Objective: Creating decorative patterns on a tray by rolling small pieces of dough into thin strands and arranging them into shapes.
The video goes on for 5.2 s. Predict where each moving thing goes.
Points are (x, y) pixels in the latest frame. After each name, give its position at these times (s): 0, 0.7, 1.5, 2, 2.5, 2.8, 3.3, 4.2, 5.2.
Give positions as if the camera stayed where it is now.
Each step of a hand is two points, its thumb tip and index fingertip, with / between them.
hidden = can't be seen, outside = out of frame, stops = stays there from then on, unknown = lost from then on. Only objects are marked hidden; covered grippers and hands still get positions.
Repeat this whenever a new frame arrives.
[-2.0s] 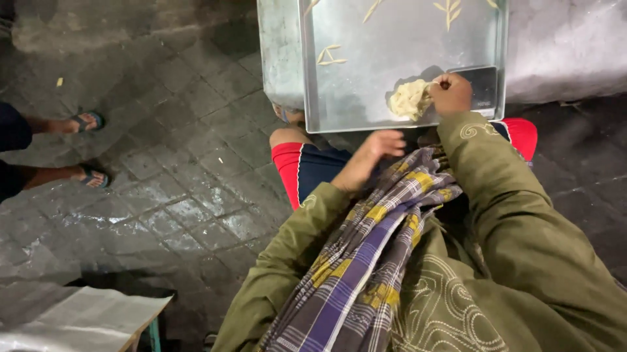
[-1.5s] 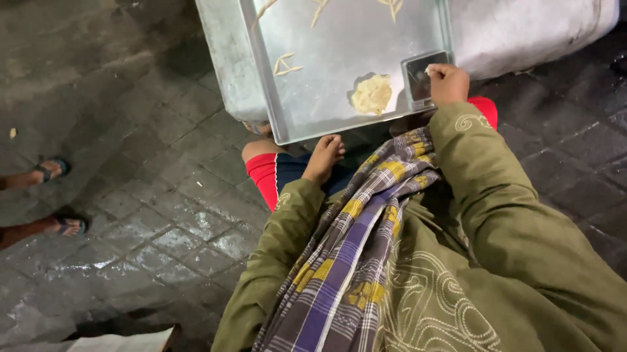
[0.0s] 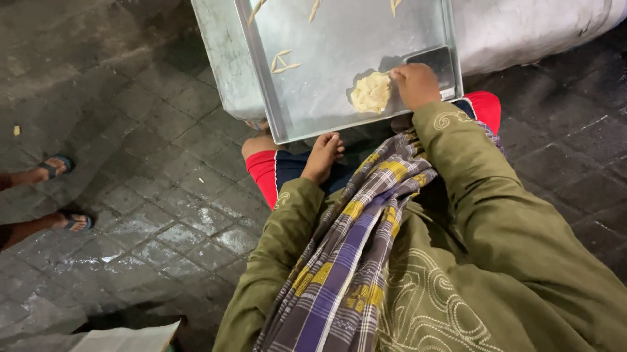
small dough piece rolled into a strand: hidden hidden (417, 68) (421, 69) (424, 69) (427, 67) (370, 107) (378, 131) (363, 117)
small dough piece rolled into a strand: hidden hidden hidden hidden hidden hidden hidden (352, 139) (335, 137)
left hand: (336, 136)/(338, 137) (336, 135)/(338, 136) (340, 140)/(341, 137) (336, 138)/(338, 136) (337, 138)/(338, 136) (338, 137)/(340, 137) (356, 126)/(354, 114) (354, 139)/(354, 132) (340, 139)/(344, 132)
right hand: (393, 74)/(391, 75) (422, 68)/(429, 62) (420, 69)/(419, 70) (390, 82)/(390, 77) (429, 69)/(429, 72) (438, 70)/(431, 70) (382, 110)/(378, 103) (374, 133)/(377, 127) (368, 122)/(364, 121)

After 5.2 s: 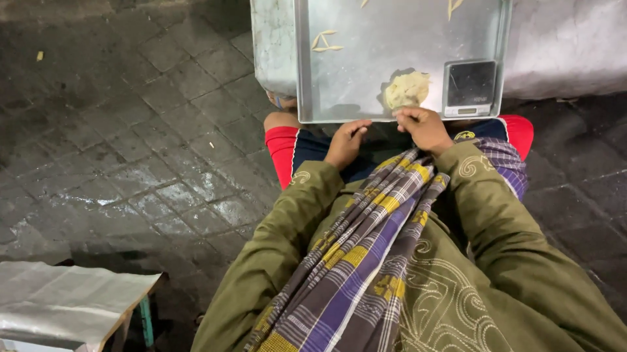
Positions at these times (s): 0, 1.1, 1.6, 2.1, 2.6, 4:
small dough piece rolled into a strand: (396, 112) (390, 128) (388, 132) (398, 122) (407, 114) (405, 118)
small dough piece rolled into a strand: (362, 127) (383, 129) (382, 131) (377, 130) (365, 134) (362, 129)
left hand: (366, 130)/(372, 124) (383, 129)/(384, 120) (383, 130)/(383, 124) (375, 127)/(379, 123) (368, 133)/(369, 128) (365, 131)/(371, 122)
right hand: (399, 118)/(396, 116) (389, 132)/(391, 123) (389, 133)/(389, 128) (399, 123)/(398, 115) (410, 115)/(408, 117) (404, 120)/(402, 115)

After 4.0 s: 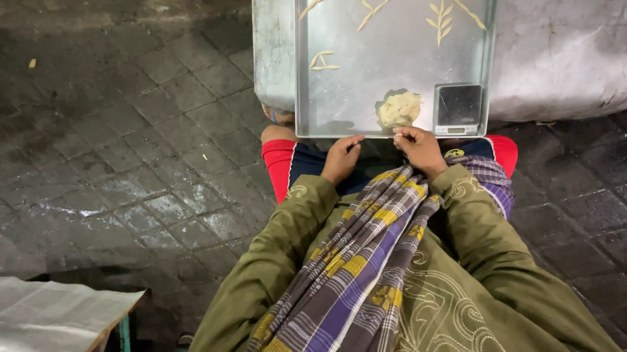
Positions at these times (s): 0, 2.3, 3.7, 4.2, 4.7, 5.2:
small dough piece rolled into a strand: (398, 135) (370, 135) (340, 51) stops
small dough piece rolled into a strand: (357, 145) (372, 97) (378, 148) (376, 145) stops
left hand: (359, 146)/(365, 138) (334, 101)/(374, 104) (378, 143)/(384, 157) (377, 141)/(377, 154) stops
right hand: (397, 137)/(395, 132) (406, 116)/(412, 71) (342, 54)/(346, 54) stops

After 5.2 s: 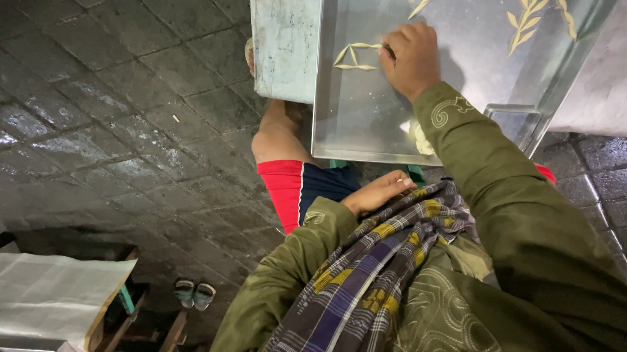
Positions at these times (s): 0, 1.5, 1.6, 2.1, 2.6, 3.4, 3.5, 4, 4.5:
small dough piece rolled into a strand: (407, 181) hidden hidden (391, 200) hidden hidden hidden (418, 220) (413, 214)
left hand: (411, 181)/(407, 188) (401, 174)/(407, 183) (396, 170)/(407, 173) (388, 194)/(388, 170) (423, 273)/(454, 199) (470, 297)/(478, 216) (457, 275)/(474, 204) (374, 191)/(450, 152) (365, 170)/(430, 140)
right hand: (381, 49)/(386, 45) (414, 47)/(404, 41) (420, 54)/(413, 51) (403, 210)/(400, 202) (412, 238)/(419, 234) (494, 249)/(525, 197) (496, 254)/(522, 194) (476, 216)/(474, 221) (409, 224)/(420, 224)

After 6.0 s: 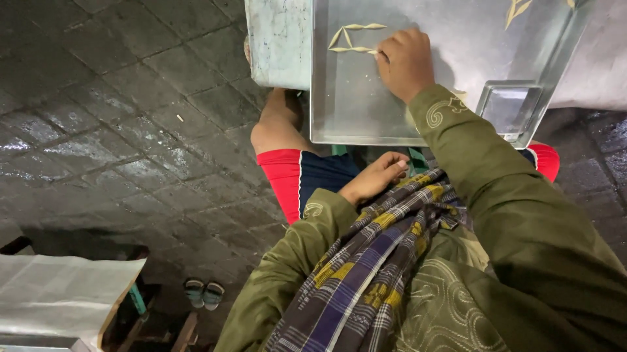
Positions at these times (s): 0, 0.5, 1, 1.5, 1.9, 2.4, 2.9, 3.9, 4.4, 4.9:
left hand: (404, 163)/(407, 161) (404, 162)/(407, 162) (403, 161)/(406, 161) (402, 160)/(406, 161) (402, 160)/(405, 160) (402, 160)/(406, 160) (391, 149)/(392, 146) (382, 152)/(381, 152) (385, 151)/(384, 150) (387, 150)/(386, 149)
right hand: (377, 54)/(379, 52) (376, 53)/(380, 49) (377, 54)/(380, 49) (378, 52)/(379, 49) (378, 52)/(380, 51) (397, 43)/(388, 41) (461, 116)/(465, 109) (457, 102)/(451, 106) (468, 103)/(461, 91) (463, 99)/(461, 90)

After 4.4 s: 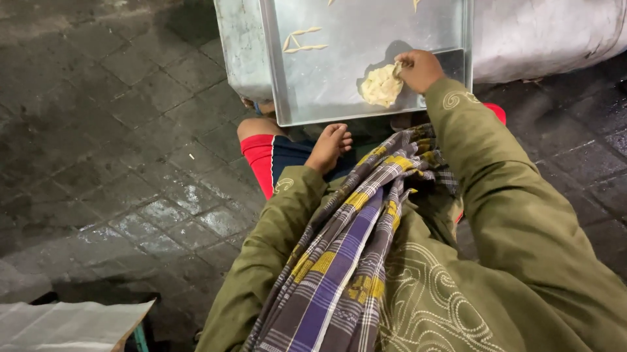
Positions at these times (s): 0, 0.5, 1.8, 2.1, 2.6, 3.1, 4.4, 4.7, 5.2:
small dough piece: hidden hidden (406, 66) (427, 50) (446, 70) (404, 88) hidden (353, 132) (380, 124)
left hand: (344, 124)/(346, 128) (345, 122)/(347, 126) (344, 123)/(346, 127) (346, 123)/(346, 127) (348, 124)/(348, 127) (366, 119)/(368, 110) (355, 138)/(355, 136) (355, 133)/(354, 131) (377, 127)/(374, 115)
right hand: (402, 70)/(395, 63) (398, 68)/(397, 64) (400, 70)/(402, 70) (429, 50)/(426, 44) (466, 65)/(455, 66) (409, 94)/(409, 89) (401, 74)/(405, 79) (401, 72)/(406, 81) (382, 123)/(380, 118)

